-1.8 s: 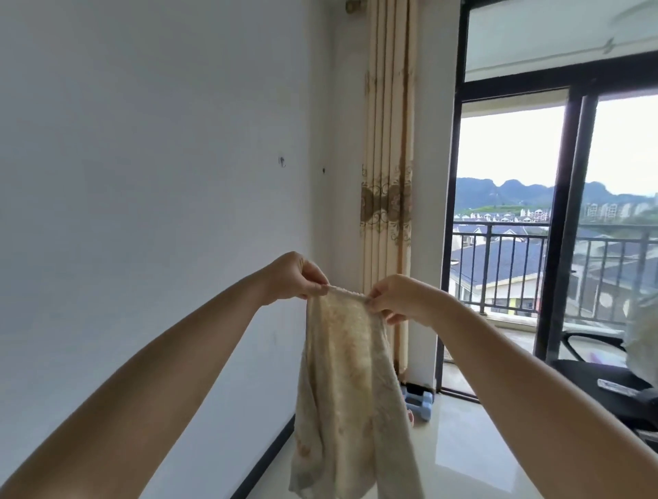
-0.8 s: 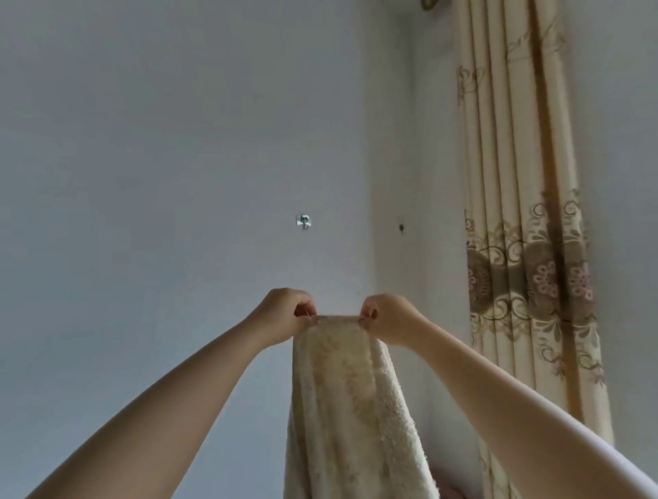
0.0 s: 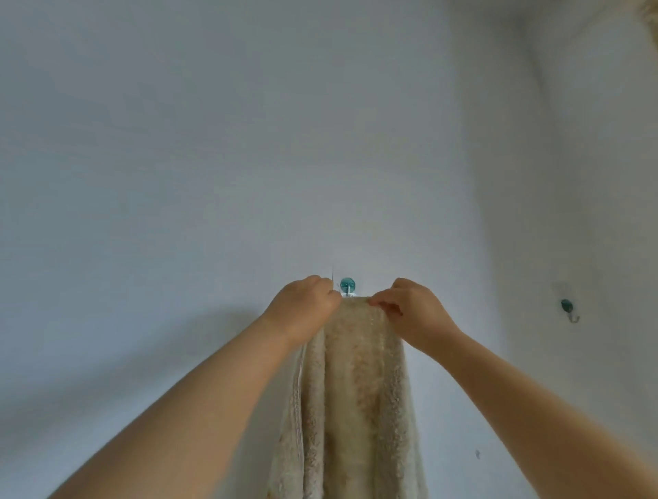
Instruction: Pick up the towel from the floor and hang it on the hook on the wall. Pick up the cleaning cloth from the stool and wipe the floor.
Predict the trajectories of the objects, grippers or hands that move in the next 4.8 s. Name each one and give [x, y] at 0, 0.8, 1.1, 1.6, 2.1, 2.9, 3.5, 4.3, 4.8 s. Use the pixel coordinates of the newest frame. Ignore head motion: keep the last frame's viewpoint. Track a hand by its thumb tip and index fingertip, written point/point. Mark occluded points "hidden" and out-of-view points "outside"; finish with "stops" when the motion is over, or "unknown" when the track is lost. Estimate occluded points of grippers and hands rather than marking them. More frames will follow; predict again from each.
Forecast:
beige towel: [352, 403] [354, 427] outside hidden hidden hidden hidden hidden hidden
right hand: [382, 298]/[362, 298] [369, 323]/[360, 317] [303, 404]/[293, 384] unknown

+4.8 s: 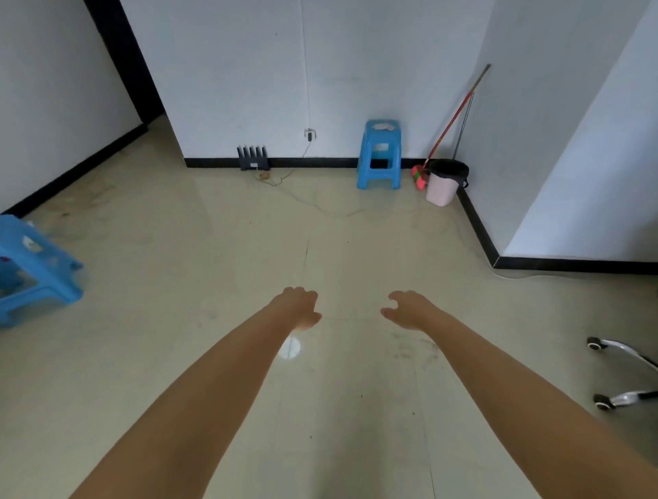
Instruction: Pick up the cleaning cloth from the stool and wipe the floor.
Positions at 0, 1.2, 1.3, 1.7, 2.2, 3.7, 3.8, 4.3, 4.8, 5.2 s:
small white cleaning cloth: [383, 127] [383, 127] [383, 127] [383, 127] [383, 127] [390, 112] [395, 109] [419, 112] [408, 150] [414, 175]
left hand: [318, 310]/[311, 293] [354, 107]/[350, 107] [355, 104]/[352, 104] [357, 89]/[355, 90] [370, 96]/[368, 100] [384, 109]/[383, 113] [390, 106]/[389, 110] [423, 105]/[424, 111] [420, 142]/[422, 149] [430, 167]/[432, 177]
right hand: [381, 308]/[389, 293] [377, 105]/[379, 105] [376, 102]/[378, 102] [378, 92]/[381, 93] [392, 98]/[393, 102] [396, 108]/[396, 110] [401, 104]/[400, 106] [417, 108]/[418, 111] [402, 146]/[407, 150] [404, 169]/[408, 174]

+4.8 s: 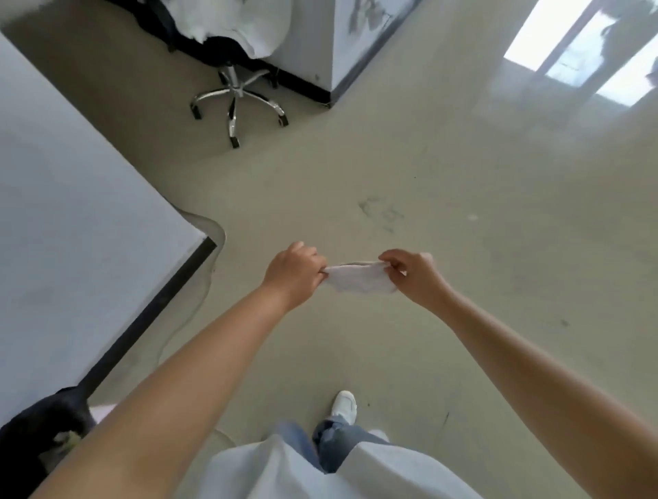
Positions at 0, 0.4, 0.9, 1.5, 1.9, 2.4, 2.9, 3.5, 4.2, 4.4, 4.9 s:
small white cleaning cloth: [359, 277] [433, 171] [480, 54] outside outside outside outside [474, 26] [427, 63] stops
left hand: [327, 266]/[319, 263] [413, 147]/[404, 151] [464, 32]/[455, 38] outside outside outside outside [467, 23]/[468, 27] [414, 57]/[410, 59] [425, 65]/[423, 65] [432, 53]/[425, 57]
right hand: [394, 267]/[381, 259] [473, 158]/[459, 159] [515, 34]/[502, 40] outside outside outside outside [483, 8]/[479, 14] [424, 46]/[419, 49] [428, 48]/[424, 52] [436, 54]/[438, 58]

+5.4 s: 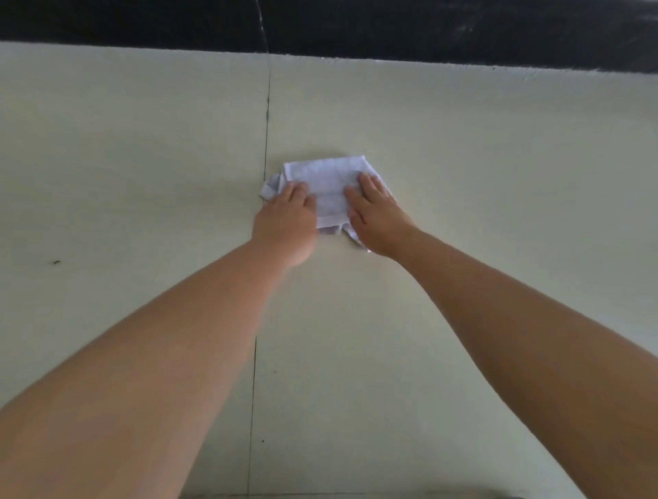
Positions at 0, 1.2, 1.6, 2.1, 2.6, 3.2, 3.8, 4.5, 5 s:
small white cleaning cloth: [327, 193] [360, 206] [379, 309] [540, 323] [427, 233] [524, 214] [425, 213] [306, 144] [444, 300]
left hand: [304, 215]/[302, 206] [330, 226]/[334, 209] [344, 327]/[337, 314] [523, 323]/[527, 300] [405, 248]/[396, 241] [515, 213]/[511, 198] [397, 238]/[387, 235] [279, 169]/[279, 161] [409, 321]/[390, 333]
right hand: [347, 207]/[347, 180] [384, 230]/[381, 184] [400, 334]/[405, 293] [549, 363]/[564, 333] [450, 263]/[463, 228] [541, 230]/[558, 209] [438, 227]/[439, 205] [324, 153]/[319, 133] [471, 344]/[460, 297]

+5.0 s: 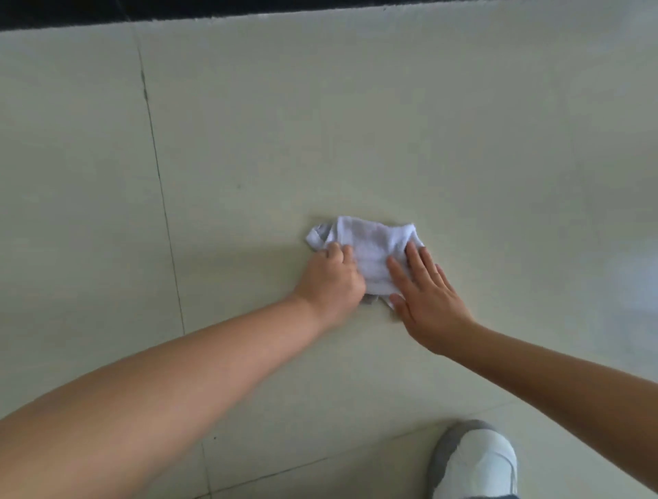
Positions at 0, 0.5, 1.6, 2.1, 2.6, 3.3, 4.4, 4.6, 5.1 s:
small white cleaning cloth: [372, 256] [411, 225] [493, 291] [434, 217] [474, 318] [451, 191] [568, 143] [553, 90] [410, 179]
left hand: [337, 284]/[325, 300] [386, 243]/[383, 239] [490, 291]/[469, 270] [403, 234]/[401, 232] [455, 311]/[460, 293] [428, 227]/[400, 233] [558, 165]/[531, 165] [544, 106]/[532, 84] [405, 216]/[378, 216]
right hand: [390, 293]/[387, 250] [415, 246]/[429, 222] [492, 329]/[507, 298] [446, 239]/[448, 206] [474, 349]/[492, 322] [470, 205]/[464, 172] [583, 148]/[575, 130] [558, 92]/[553, 79] [437, 188]/[420, 160]

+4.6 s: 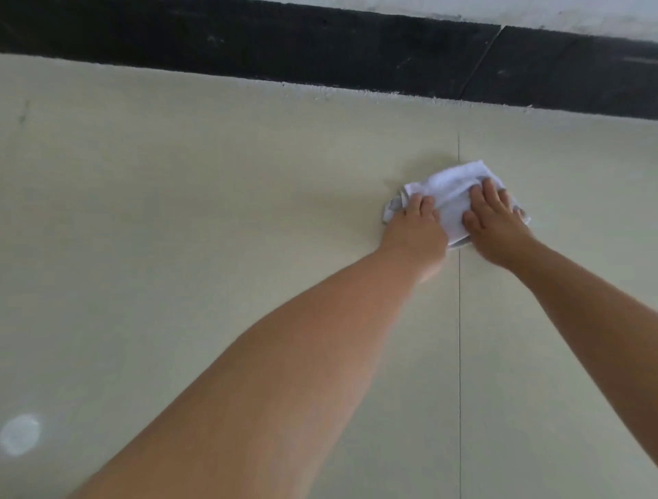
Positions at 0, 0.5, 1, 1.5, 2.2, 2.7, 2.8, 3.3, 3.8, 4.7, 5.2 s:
small white cleaning cloth: [453, 203] [243, 260] [424, 243] [272, 260] [489, 323] [411, 376] [448, 428] [481, 444] [540, 451] [558, 348] outside
left hand: [431, 219]/[432, 191] [211, 300]/[205, 290] [391, 274]/[378, 270] [244, 310]/[238, 304] [458, 342]/[464, 303] [348, 406]/[337, 380] [401, 435]/[397, 404] [434, 448]/[456, 413] [491, 448]/[515, 410] [537, 375]/[520, 335] [638, 328]/[619, 292]
right hand: [452, 207]/[469, 189] [264, 278]/[269, 241] [433, 264]/[447, 232] [291, 277]/[284, 229] [506, 345]/[521, 311] [430, 423]/[442, 366] [465, 487]/[481, 419] outside/[507, 440] outside/[576, 455] [595, 378]/[575, 333] outside

